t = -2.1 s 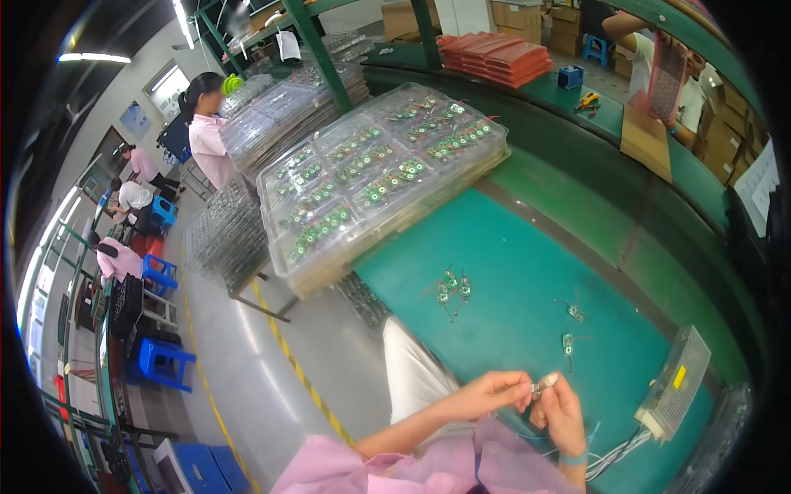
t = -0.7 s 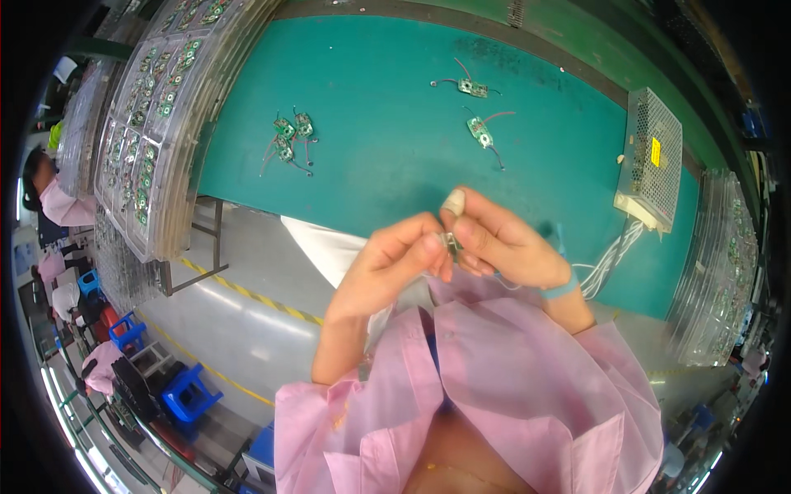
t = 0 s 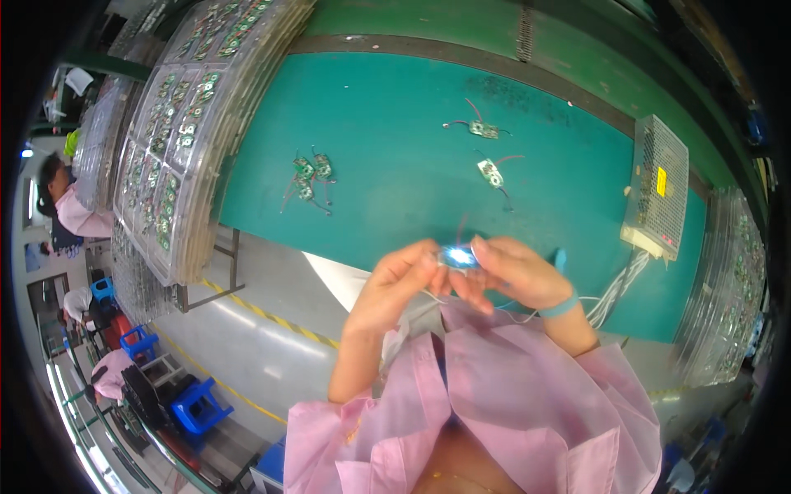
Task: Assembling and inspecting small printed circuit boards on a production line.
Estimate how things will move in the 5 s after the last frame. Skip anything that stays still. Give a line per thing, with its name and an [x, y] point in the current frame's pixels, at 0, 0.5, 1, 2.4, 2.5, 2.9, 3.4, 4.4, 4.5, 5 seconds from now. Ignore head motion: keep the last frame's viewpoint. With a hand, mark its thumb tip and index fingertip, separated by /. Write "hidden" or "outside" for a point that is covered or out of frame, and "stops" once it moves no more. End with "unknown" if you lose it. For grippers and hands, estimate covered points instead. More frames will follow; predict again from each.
small green circuit board with wires: [459, 257] [444, 276] [460, 174] [366, 180] stops
small green circuit board with wires: [491, 173] [491, 173] hidden [506, 186] [503, 193] [499, 202] [486, 232] [505, 231] stops
white test cable with plug: [438, 258] [433, 281] [381, 263] [413, 231] [424, 226] [427, 225] [475, 220] [486, 222] stops
left hand: [431, 256]/[440, 273] [422, 274]/[430, 297] [372, 262]/[387, 283] [407, 236]/[420, 251] [413, 232]/[427, 245] [422, 232]/[433, 245] [469, 230]/[473, 249] [326, 365]/[335, 350] [328, 367]/[335, 353] [324, 370]/[332, 359]
right hand: [470, 248]/[460, 285] [455, 272]/[449, 306] [471, 199]/[466, 203] [505, 191]/[512, 180] [504, 194]/[506, 184] [503, 196]/[496, 187] [482, 220]/[472, 221] [503, 206]/[501, 217] stops

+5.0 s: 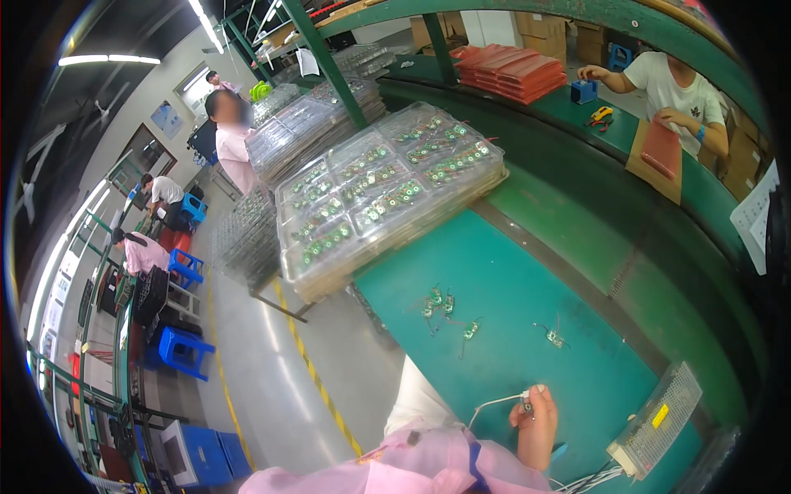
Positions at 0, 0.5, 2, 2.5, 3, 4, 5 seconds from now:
small green circuit board with wires: [528, 406] [527, 405] [505, 409] [503, 391] [510, 401] [486, 424] [482, 407]
white test cable with plug: [522, 395] [522, 395] [503, 399] [494, 389] [484, 395] [481, 418] [473, 402]
left hand: [318, 423]/[331, 422] [334, 437]/[343, 439] [498, 395]/[503, 386] [491, 391]/[491, 399] [482, 387]/[480, 404] [484, 404]/[477, 419] [474, 395]/[475, 407]
right hand: [539, 391]/[533, 397] [538, 390]/[531, 397] [518, 396]/[512, 398] [501, 398]/[502, 395] [506, 416]/[498, 410] [490, 425]/[480, 426] [496, 403]/[478, 423]

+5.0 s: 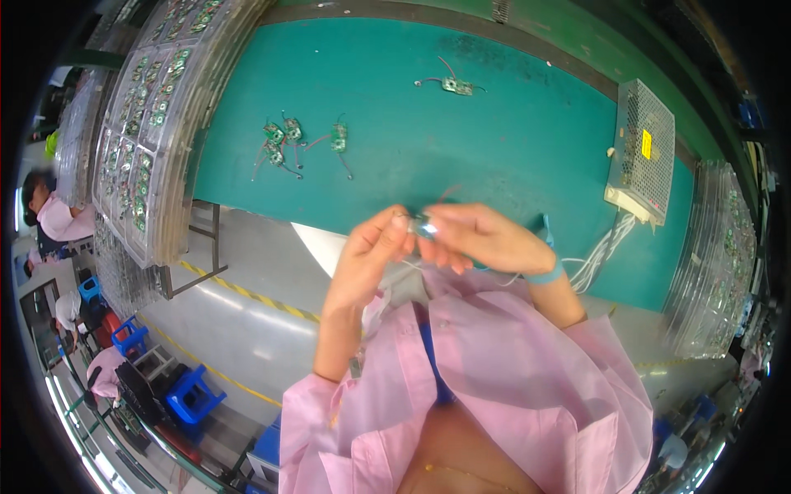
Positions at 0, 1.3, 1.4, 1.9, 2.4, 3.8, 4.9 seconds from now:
small green circuit board with wires: [340, 137] [340, 137] [330, 129] [311, 123] stops
small green circuit board with wires: [423, 226] [355, 144] [345, 134] [330, 127] stops
small green circuit board with wires: [457, 86] [457, 84] [461, 85] [483, 127] [449, 158] [441, 181] [420, 139]
white test cable with plug: [408, 225] [402, 173] [387, 159] [425, 177] [437, 173] [424, 184] [368, 191]
left hand: [401, 216]/[415, 231] [394, 178]/[388, 179] [382, 168]/[377, 169] [416, 182]/[417, 184] [434, 184]/[437, 177] [411, 180]/[426, 204] [356, 199]/[375, 215]
right hand: [437, 210]/[435, 250] [474, 91]/[474, 67] [473, 93]/[473, 69] [498, 125]/[477, 123] [463, 161]/[441, 154] [462, 163]/[444, 215] [455, 152]/[445, 161]

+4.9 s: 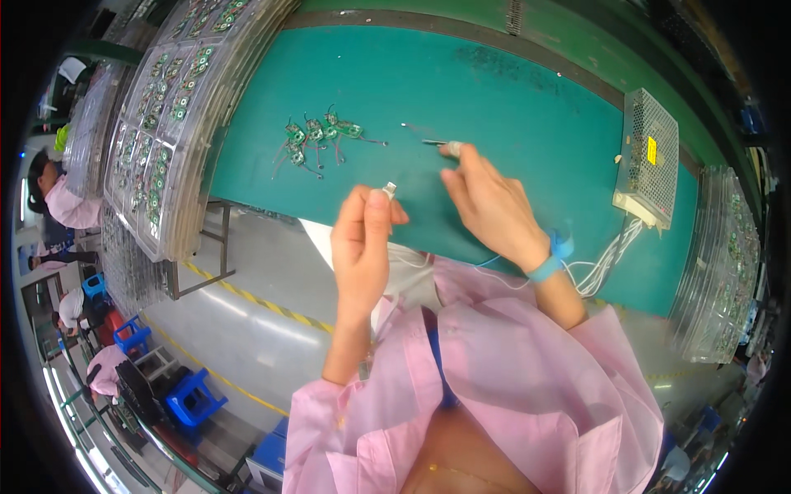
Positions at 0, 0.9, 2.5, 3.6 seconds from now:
white test cable with plug: [388, 190] [434, 227] [381, 261] [391, 254]
left hand: [377, 197]/[394, 214] [434, 231]/[429, 230] [368, 252]/[382, 278] [387, 263]/[392, 268]
right hand: [470, 155]/[460, 164] [455, 232]/[444, 222] [448, 208]/[439, 211] unknown

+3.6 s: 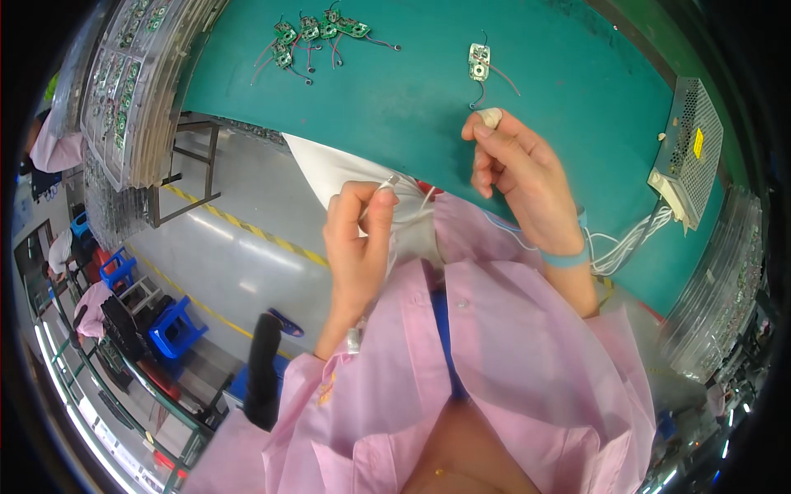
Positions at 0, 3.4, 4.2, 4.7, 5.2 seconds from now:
white test cable with plug: [388, 183] [387, 178] [372, 192] [366, 167] [358, 176]
left hand: [382, 194]/[387, 200] [384, 184]/[402, 196] [367, 196]/[384, 209] [360, 170]/[378, 190] [344, 175]/[367, 188]

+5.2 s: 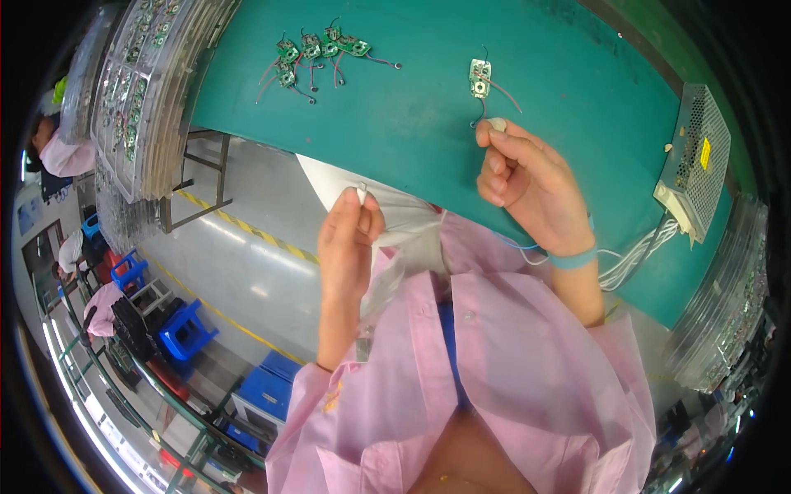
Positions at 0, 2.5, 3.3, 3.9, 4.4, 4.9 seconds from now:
white test cable with plug: [362, 193] [374, 217] [389, 184] [388, 189] [389, 192] [376, 195]
left hand: [348, 192]/[371, 205] [372, 218]/[396, 228] [374, 187]/[403, 208] [382, 190]/[403, 209] [380, 196]/[397, 214] [364, 197]/[385, 210]

